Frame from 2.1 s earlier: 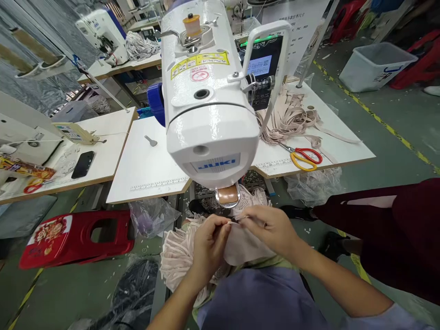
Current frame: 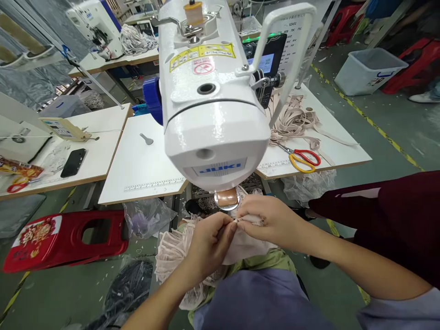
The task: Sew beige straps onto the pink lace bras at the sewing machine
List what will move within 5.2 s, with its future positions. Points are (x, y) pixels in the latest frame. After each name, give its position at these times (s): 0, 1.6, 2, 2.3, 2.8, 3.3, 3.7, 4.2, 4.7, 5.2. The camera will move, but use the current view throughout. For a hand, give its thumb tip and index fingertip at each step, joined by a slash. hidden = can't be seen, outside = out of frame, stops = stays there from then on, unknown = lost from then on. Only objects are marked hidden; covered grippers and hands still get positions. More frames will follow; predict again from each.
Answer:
pink lace bra: (245, 244) (233, 224) (245, 216) (246, 215) (246, 213) (243, 212) (239, 212) (230, 264) (220, 243) (231, 245)
left hand: (233, 222)/(233, 234) (214, 210)/(227, 200) (221, 209)/(227, 198) (222, 209)/(228, 198) (223, 209)/(228, 196) (219, 209)/(225, 198) (214, 207)/(216, 199) (214, 223)/(218, 234) (203, 222)/(203, 226) (215, 224)/(221, 226)
right hand: (239, 221)/(237, 224) (241, 204)/(237, 189) (239, 190)/(227, 184) (238, 188)/(225, 182) (237, 187)/(224, 181) unknown

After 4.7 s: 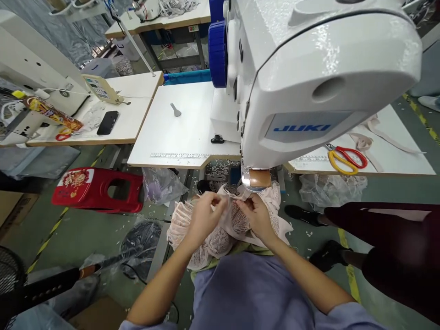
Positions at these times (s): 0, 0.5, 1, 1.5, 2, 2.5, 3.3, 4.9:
pink lace bra: (237, 220) (249, 224) (268, 217) (267, 221) (258, 224) (255, 223) (254, 223) (276, 202)
red and yellow scissors: (341, 157) (341, 157) (341, 157) (336, 156) (284, 230) (278, 228) (269, 226) (338, 144)
left hand: (223, 197)/(222, 202) (237, 201)/(241, 205) (246, 195)/(239, 209) (249, 197)/(247, 208) (246, 199)/(249, 209) (243, 200)/(243, 211) (243, 195)/(241, 208) (256, 190)/(257, 186)
right hand: (237, 200)/(237, 199) (243, 202)/(239, 193) (292, 179)/(278, 176) (338, 162)/(341, 154) (283, 239)/(280, 222) (280, 231)/(272, 218) (270, 228)/(263, 216) (270, 164)/(270, 166)

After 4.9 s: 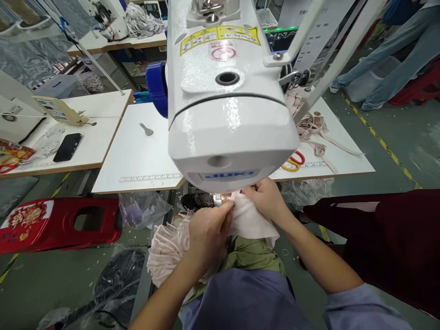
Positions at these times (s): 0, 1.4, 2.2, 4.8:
pink lace bra: (249, 220) (239, 211) (245, 211) (264, 256)
left hand: (229, 211)/(231, 204) (219, 203)/(221, 200) (228, 207)/(230, 204) (273, 260)/(253, 262)
right hand: (239, 182)/(240, 184) (233, 177)/(231, 181) (235, 173)/(237, 177) (289, 179)/(288, 173)

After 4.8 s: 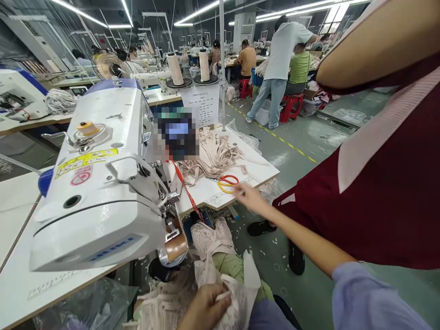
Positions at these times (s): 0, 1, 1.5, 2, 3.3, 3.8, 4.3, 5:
pink lace bra: (232, 291) (219, 326) outside (210, 326) (214, 298) (186, 289) (189, 296) (190, 286)
beige strap: hidden (229, 279) (226, 253) (207, 267) (191, 265) (183, 253) (186, 259) hidden
left hand: (239, 292)/(226, 307) (214, 290)/(207, 266) (211, 295)/(204, 319) (211, 277)/(207, 301) (193, 279)/(194, 274) (172, 265)/(181, 252) (175, 267)/(186, 255) (174, 253)/(183, 247)
right hand: (225, 204)/(225, 199) (215, 262)/(225, 269) (237, 232)/(231, 229) (204, 271)/(201, 282) (191, 255)/(192, 262) (180, 226)/(187, 226) unknown

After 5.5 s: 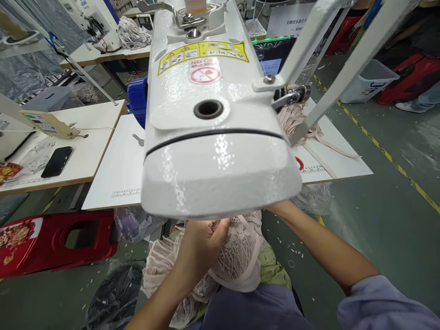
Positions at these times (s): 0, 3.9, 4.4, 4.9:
pink lace bra: (236, 252) (249, 233) (237, 233) (235, 233)
left hand: (227, 216)/(233, 217) (237, 231)/(231, 211) (219, 223)/(212, 211) (227, 221)/(208, 211)

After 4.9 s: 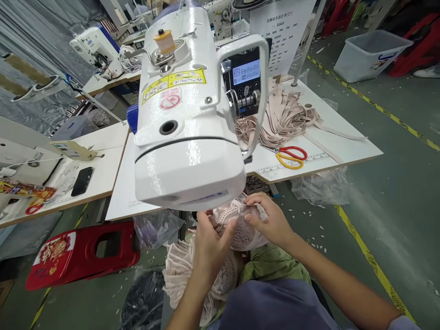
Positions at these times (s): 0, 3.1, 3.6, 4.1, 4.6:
pink lace bra: (239, 227) hidden hidden (238, 243) (229, 250)
right hand: (245, 213)/(246, 206) (260, 223)/(260, 227) unknown

